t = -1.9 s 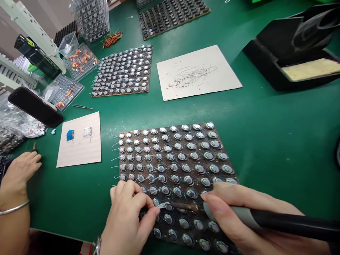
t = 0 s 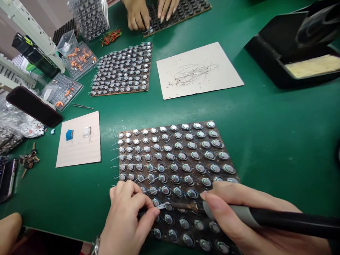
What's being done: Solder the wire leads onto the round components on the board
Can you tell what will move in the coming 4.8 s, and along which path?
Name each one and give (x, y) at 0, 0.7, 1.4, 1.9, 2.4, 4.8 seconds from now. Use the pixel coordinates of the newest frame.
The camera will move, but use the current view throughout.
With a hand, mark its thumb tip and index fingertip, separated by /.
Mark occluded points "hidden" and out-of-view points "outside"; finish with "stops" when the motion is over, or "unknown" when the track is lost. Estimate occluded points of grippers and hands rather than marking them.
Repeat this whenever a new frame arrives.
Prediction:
soldering iron with black handle and grey grip: (254, 217) (254, 217) (263, 218) (267, 245) (262, 241) hidden
thin white wire leads: (161, 206) (161, 206) (161, 206) (161, 218) (161, 219) (166, 229)
right hand: (205, 192)/(218, 217) (207, 194)/(220, 220) (223, 196)/(220, 209) (214, 213)/(222, 237) (207, 210)/(217, 236) unknown

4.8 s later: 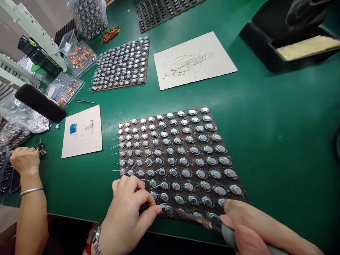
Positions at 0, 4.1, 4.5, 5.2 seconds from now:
soldering iron with black handle and grey grip: hidden hidden (319, 197) (307, 186)
thin white wire leads: (162, 206) (173, 209) (168, 208) (174, 202)
left hand: (155, 204)/(153, 210) (165, 206)/(164, 214) (159, 205)/(158, 212) (166, 202)/(167, 210)

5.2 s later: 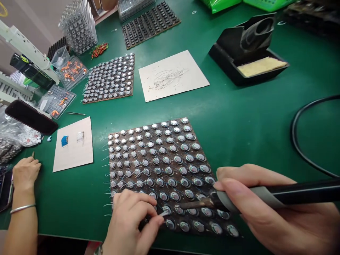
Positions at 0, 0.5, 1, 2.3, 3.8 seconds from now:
soldering iron with black handle and grey grip: (260, 197) (247, 201) (242, 200) (264, 188) (236, 184)
thin white wire leads: (163, 214) (162, 210) (162, 211) (152, 207) (159, 197)
left hand: (156, 214)/(157, 223) (152, 209)/(154, 216) (152, 210)/(153, 216) (146, 206)/(146, 213) (152, 196)/(151, 202)
right hand: (217, 179)/(223, 200) (195, 186)/(208, 206) (192, 185)/(206, 207) (216, 170)/(221, 187) (190, 172)/(203, 194)

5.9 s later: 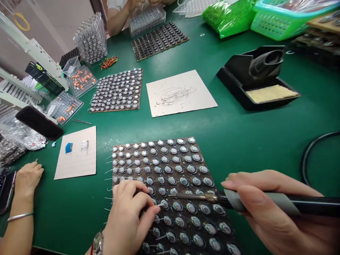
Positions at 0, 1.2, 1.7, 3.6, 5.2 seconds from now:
soldering iron with black handle and grey grip: hidden (237, 197) (230, 198) (197, 192) (234, 189)
thin white wire leads: (160, 205) (160, 205) (161, 205) (143, 204) (156, 190)
left hand: (155, 207)/(155, 211) (147, 206)/(153, 210) (148, 205)/(153, 211) (134, 200)/(136, 208) (147, 187)/(149, 195)

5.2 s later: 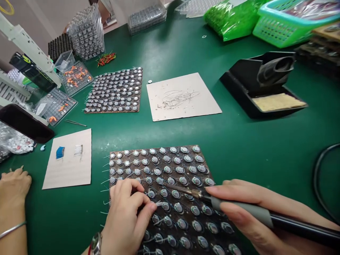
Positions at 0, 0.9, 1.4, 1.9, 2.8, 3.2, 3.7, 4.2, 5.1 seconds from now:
soldering iron with black handle and grey grip: (254, 213) (246, 215) (244, 214) (245, 204) (246, 184) (246, 183) (241, 186) (240, 188) (238, 185)
thin white wire leads: (158, 204) (160, 205) (160, 205) (160, 206) (158, 193) (159, 199) (159, 198) (159, 199) (157, 193)
left hand: (148, 201)/(150, 209) (149, 202)/(150, 212) (150, 202)/(150, 211) (148, 204)/(149, 213) (147, 194)/(151, 199) (148, 198)/(152, 203) (148, 197)/(153, 202) (149, 199)/(153, 205) (148, 189)/(154, 196)
right hand: (219, 202)/(209, 193) (211, 196)/(202, 202) (209, 196)/(203, 203) unknown

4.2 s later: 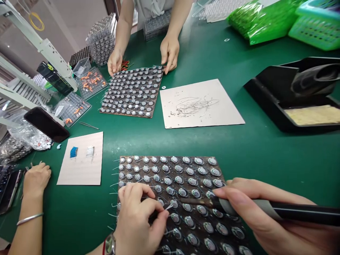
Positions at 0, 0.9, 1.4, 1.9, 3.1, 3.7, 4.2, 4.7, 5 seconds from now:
soldering iron with black handle and grey grip: (263, 208) (261, 205) (265, 203) (259, 202) (254, 202) (258, 203) (251, 189) (244, 175) (242, 175)
thin white wire leads: (169, 207) (167, 201) (167, 201) (165, 201) (165, 200) (166, 200) (162, 189) stops
left hand: (158, 206)/(162, 213) (158, 195)/(164, 203) (158, 197)/(162, 205) (154, 195)/(155, 202) (156, 193)/(157, 201) (157, 194)/(156, 201) (153, 189)/(156, 195) stops
right hand: (220, 191)/(217, 200) (216, 186)/(216, 198) (221, 185)/(221, 196) (218, 185)/(218, 198) (213, 184)/(221, 208) (219, 186)/(219, 200) unknown

